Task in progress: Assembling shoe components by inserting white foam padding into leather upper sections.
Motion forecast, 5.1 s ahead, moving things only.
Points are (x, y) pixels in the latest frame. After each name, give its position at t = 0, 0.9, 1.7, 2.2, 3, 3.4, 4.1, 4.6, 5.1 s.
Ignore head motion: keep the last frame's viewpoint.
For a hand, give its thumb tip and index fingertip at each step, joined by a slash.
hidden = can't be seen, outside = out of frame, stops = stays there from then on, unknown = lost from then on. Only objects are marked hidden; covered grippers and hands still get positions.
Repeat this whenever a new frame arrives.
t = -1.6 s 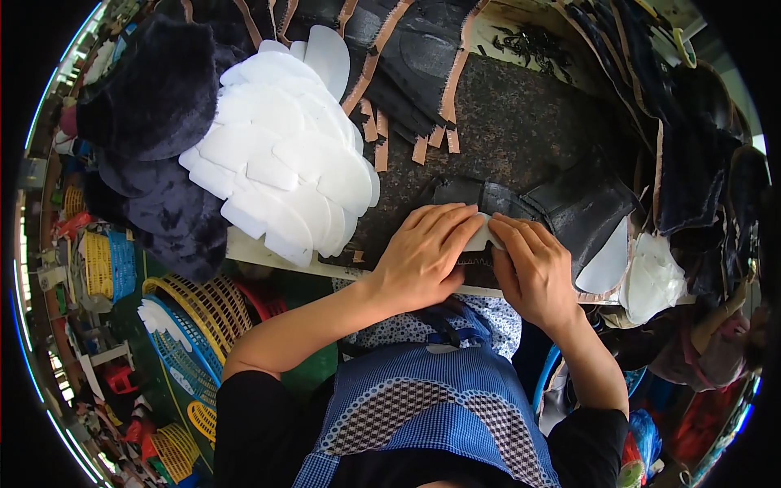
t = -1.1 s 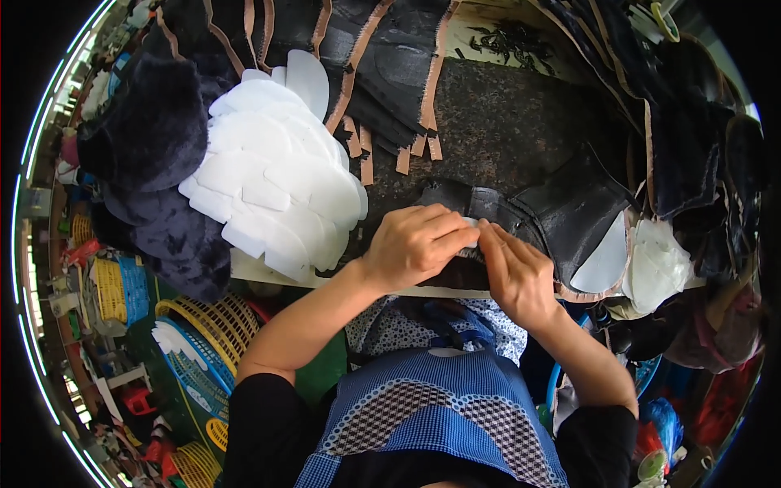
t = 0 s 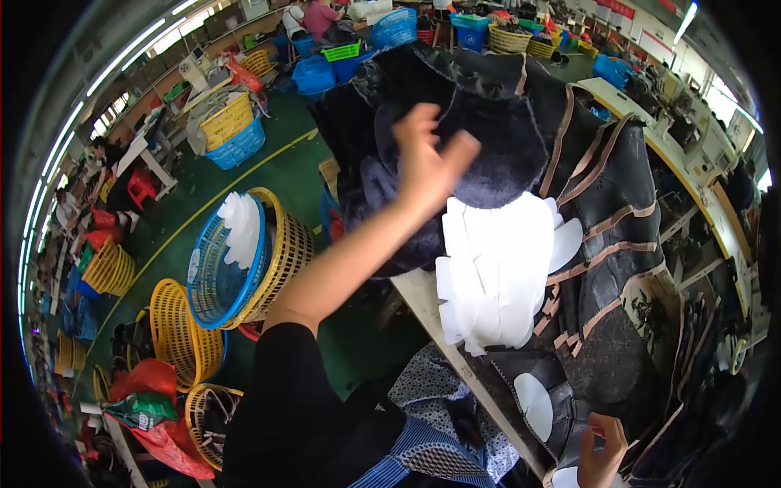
black leather shoe upper with tan trim: (559, 427) (559, 427) (559, 427) (559, 427) (559, 427) (559, 427) (608, 412) stops
dark navy plush lining: (464, 134) (579, 384) (532, 464) (548, 453) (539, 411) (537, 404) (537, 399) (537, 404) (535, 412)
left hand: (489, 163)/(464, 131) (584, 264)/(597, 284) (534, 424)/(530, 399) (541, 419)/(535, 405) (534, 369)/(519, 358) (531, 363)/(519, 356) (535, 365)/(530, 357) (536, 367)/(531, 364) (528, 382)/(530, 375)
right hand: (585, 427)/(591, 415) (612, 442)/(628, 445) outside (573, 478)/(585, 469) (567, 412)/(573, 414) (561, 410)/(567, 412) (552, 389)/(561, 381) (552, 393)/(561, 383) (556, 407)/(571, 391)

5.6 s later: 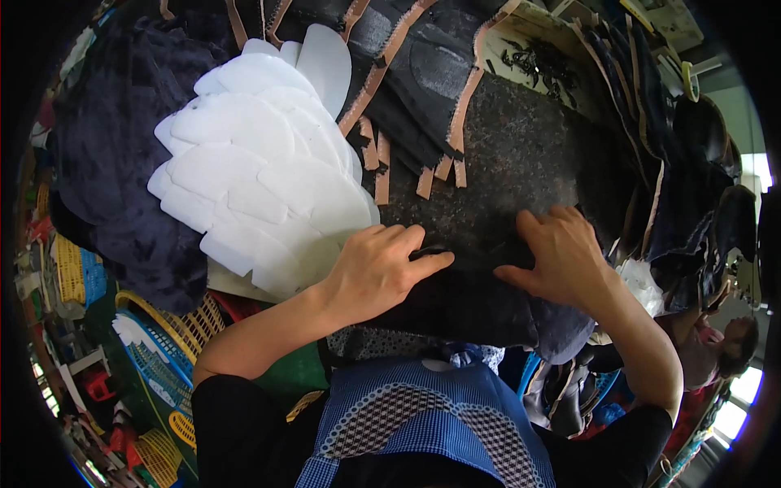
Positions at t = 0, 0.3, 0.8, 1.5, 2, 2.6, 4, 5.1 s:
black leather shoe upper with tan trim: (564, 212) (560, 215) (499, 301) (617, 234) (652, 225) (632, 272) (456, 250) hidden
dark navy plush lining: (476, 299) (480, 296) (458, 257) (640, 136) (687, 130) (674, 161) (505, 282) (491, 288)
left hand: (410, 261)/(446, 253) (412, 268)/(443, 255) (428, 228)/(448, 231) (577, 247)/(580, 195) (619, 223)/(619, 186) (658, 284)/(644, 261) (443, 194)/(434, 174) (421, 279)/(450, 258)
right hand: (506, 271)/(529, 234) (515, 265)/(525, 257) (504, 296)/(532, 250) (623, 273)/(616, 247) (648, 283)/(655, 247) (642, 312)/(640, 273) (425, 324)/(444, 307) (526, 231)/(541, 226)

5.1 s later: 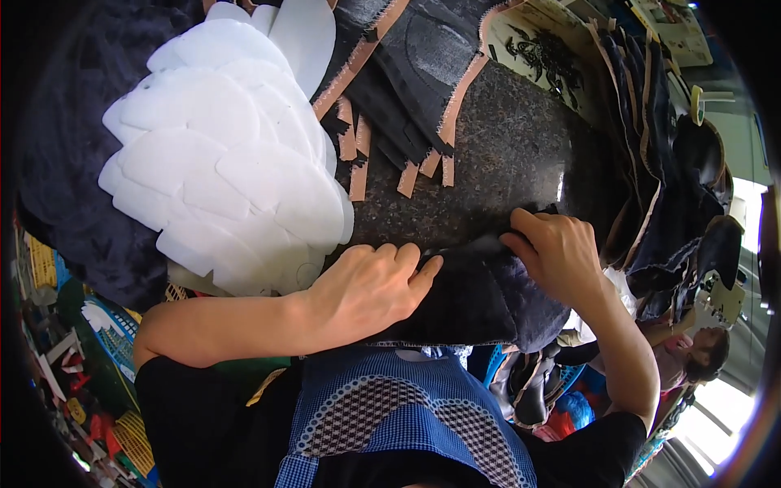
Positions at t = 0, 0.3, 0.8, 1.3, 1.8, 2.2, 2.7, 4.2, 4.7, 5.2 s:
dark navy plush lining: (470, 295) (493, 303) (496, 301) (484, 298) (516, 332) (531, 343) (535, 343) (501, 263) (496, 267) (484, 254)
left hand: (396, 281)/(429, 260) (447, 288)/(459, 264) (468, 271)/(485, 238) (539, 248)/(539, 224) (568, 293)/(579, 277) (569, 299)/(573, 287) (572, 299)/(564, 287) (479, 336)/(537, 284) (425, 292)/(477, 294) (455, 323)/(506, 317)
right hand: (511, 238)/(528, 234) (505, 234)/(531, 227) (529, 227)/(541, 225) (551, 245)/(563, 235) (587, 286)/(600, 289) (606, 311)/(604, 290) (606, 306)/(603, 298) (561, 282)/(571, 274) (565, 271)/(575, 274) (549, 252)/(561, 258)

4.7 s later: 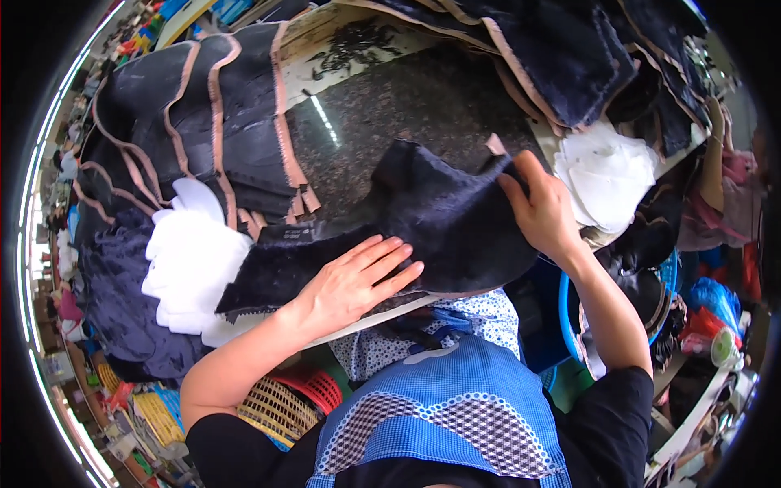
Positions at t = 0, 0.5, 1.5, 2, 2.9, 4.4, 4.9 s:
black leather shoe upper with tan trim: hidden hidden (350, 154) (312, 179) (379, 145) (448, 16) hidden
dark navy plush lining: (415, 232) (409, 225) hidden hidden hidden hidden (533, 27)
left hand: (375, 289)/(418, 265) (428, 300)/(475, 267) (300, 184)/(336, 146) (254, 169)/(281, 131) (343, 228)/(349, 181) (344, 104)/(344, 55) (474, 32)/(499, 2)
right hand: (503, 182)/(518, 175) (483, 178)/(499, 173) (527, 84)/(452, 82) (389, 116)/(372, 98) (471, 88)/(476, 45) (589, 45)/(559, 28) (528, 72)/(527, 42)

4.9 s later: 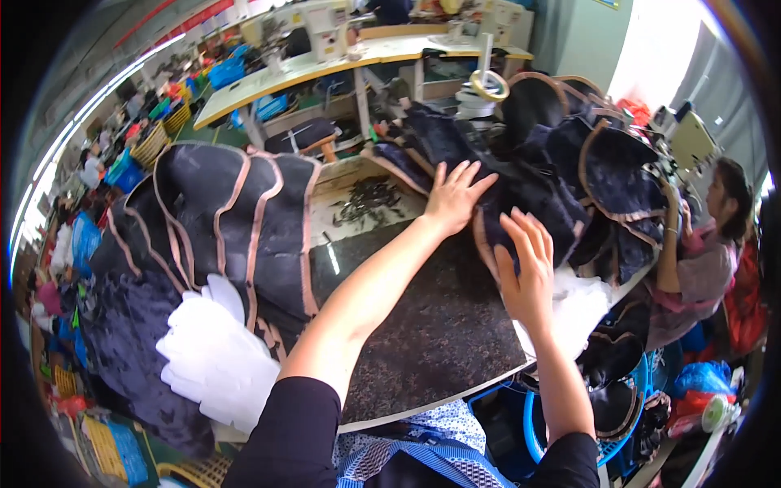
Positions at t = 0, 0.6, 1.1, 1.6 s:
dark navy plush lining: (519, 201) (492, 183) stops
black leather shoe upper with tan trim: (199, 195) (193, 193) (249, 293) (389, 379)
left hand: (474, 203)/(497, 176) (244, 206)/(224, 179) (333, 281)/(353, 250) (425, 345)/(424, 331)
right hand: (505, 249)/(508, 226) (552, 232)/(541, 222) (565, 310)/(550, 304) (478, 315)/(483, 305)

